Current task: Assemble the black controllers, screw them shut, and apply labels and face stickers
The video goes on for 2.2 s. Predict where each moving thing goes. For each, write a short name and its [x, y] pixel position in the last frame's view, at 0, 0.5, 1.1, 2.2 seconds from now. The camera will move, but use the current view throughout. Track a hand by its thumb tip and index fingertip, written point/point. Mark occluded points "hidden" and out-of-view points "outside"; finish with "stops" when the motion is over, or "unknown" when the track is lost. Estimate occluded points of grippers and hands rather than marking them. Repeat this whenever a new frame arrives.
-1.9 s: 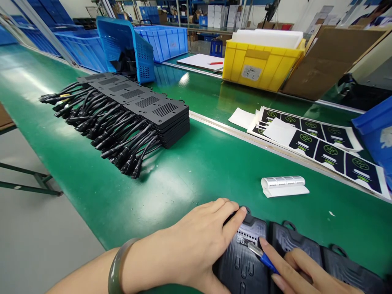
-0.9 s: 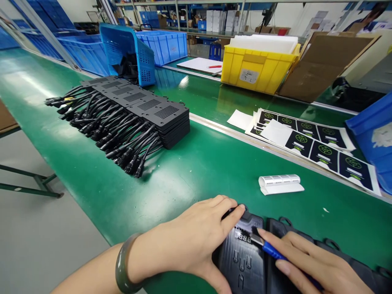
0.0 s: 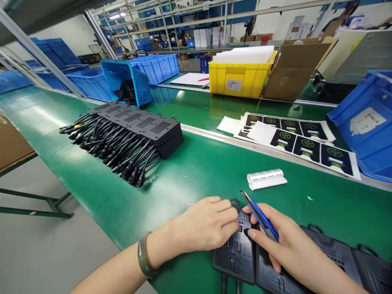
blue utility knife: [260, 217] [257, 218] [256, 218] [249, 214]
left hand: [236, 224]/[230, 229] [229, 214]/[226, 223] [234, 218]/[233, 224] [215, 193]/[214, 197]

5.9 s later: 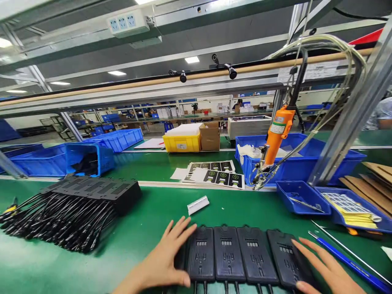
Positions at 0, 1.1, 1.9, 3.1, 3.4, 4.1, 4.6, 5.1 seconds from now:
sticker backing sheet: [217, 178] [217, 178] [215, 178] [239, 263] [239, 269] [201, 240] stops
black and green face sticker: [211, 176] [211, 176] hidden [247, 257] [250, 262] [289, 246] [288, 245] [286, 243]
black and green face sticker: [222, 179] [222, 179] [221, 178] [235, 275] [236, 281] [204, 232] stops
black and green face sticker: [235, 180] [235, 180] [234, 180] hidden hidden [196, 259] stops
curled white label strip: [198, 205] [198, 201] [182, 191] stops
black controller with cables: [181, 253] [177, 246] stops
black controller with cables: [202, 255] [201, 235] [201, 235] [201, 235] [201, 235] hidden hidden hidden
black controller with cables: [257, 256] [256, 245] stops
left hand: [190, 288]/[195, 226] [199, 203]/[197, 198] [227, 187]/[227, 182] [247, 241]/[245, 235] [248, 246]/[247, 244] [268, 286]/[271, 259] outside/[281, 275] outside/[280, 276]
right hand: [298, 278]/[291, 243] [250, 230]/[243, 214] [261, 222]/[254, 215] [252, 244]/[245, 240] [253, 243]/[244, 235] [287, 216]/[290, 222] [284, 220]/[287, 228] [284, 223]/[287, 230]

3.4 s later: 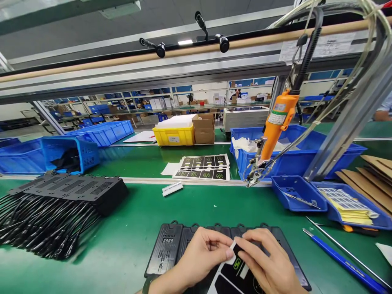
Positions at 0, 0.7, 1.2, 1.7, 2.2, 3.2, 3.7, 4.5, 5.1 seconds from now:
sticker backing sheet: [230, 274] [191, 242] [191, 242] [191, 242] [191, 242] [191, 242] [191, 242] [196, 248] [213, 248]
black and green face sticker: [242, 271] [284, 250] [284, 252] [283, 255] [283, 255] [283, 258] [283, 261] [280, 258] [280, 258]
black and green face sticker: [227, 287] [195, 232] [195, 232] [195, 232] [195, 232] [195, 232] [195, 232] [199, 234] [214, 263]
black and green face sticker: hidden [184, 264] [184, 264] [184, 264] [184, 264] [184, 264] [184, 264] [187, 269] [197, 291]
left hand: [240, 256]/[239, 251] outside/[265, 264] outside/[275, 280] outside/[274, 281] outside/[279, 280] outside/[280, 283] outside/[280, 282] [192, 208]/[188, 201] [208, 218]/[205, 207]
right hand: [245, 250]/[236, 241] [284, 217]/[286, 223] [280, 221]/[282, 228] [279, 223]/[282, 229] [278, 222]/[280, 228] [276, 225]/[278, 230] [276, 229]/[279, 230] [266, 230]/[262, 227] [224, 253]/[214, 264]

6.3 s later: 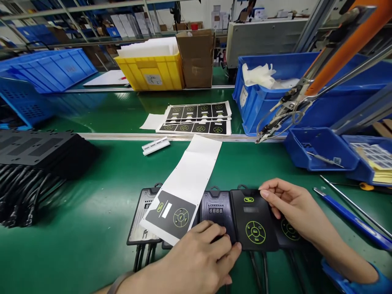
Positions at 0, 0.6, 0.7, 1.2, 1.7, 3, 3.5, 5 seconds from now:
left hand: [231, 282]/[241, 245] [235, 293]/[240, 247] [234, 291]/[239, 247] outside/[243, 248] [238, 291]/[242, 245] [236, 284]/[239, 248] [236, 285]/[240, 247] [236, 288]/[239, 246]

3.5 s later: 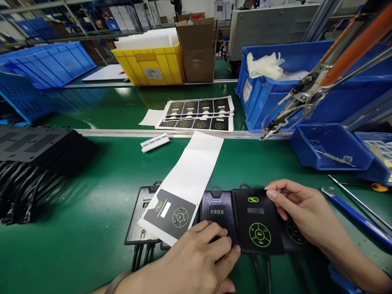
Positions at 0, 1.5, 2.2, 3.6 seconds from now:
left hand: [237, 289]/[241, 249] [237, 292]/[241, 248] [241, 291]/[245, 247] [243, 293]/[247, 252]
right hand: [266, 190]/[264, 194] [265, 189]/[263, 194] [263, 193]/[261, 194] [264, 195]/[264, 185]

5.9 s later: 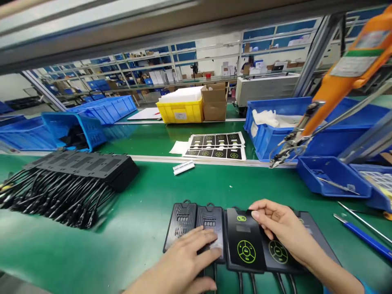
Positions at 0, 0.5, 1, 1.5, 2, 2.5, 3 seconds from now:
black and green face sticker: [245, 239] [250, 245] [250, 246] [251, 249] stops
left hand: [218, 291]/[223, 254] outside/[225, 261] [223, 276]/[234, 263] [223, 275]/[228, 262] [224, 276]/[229, 261] [225, 272]/[232, 260] [223, 271]/[233, 260]
right hand: [251, 210]/[248, 213] [248, 212]/[248, 214] [246, 213]/[247, 214] [247, 213]/[248, 216] [247, 213]/[247, 215] [245, 215]/[246, 213] [247, 218]/[246, 215]

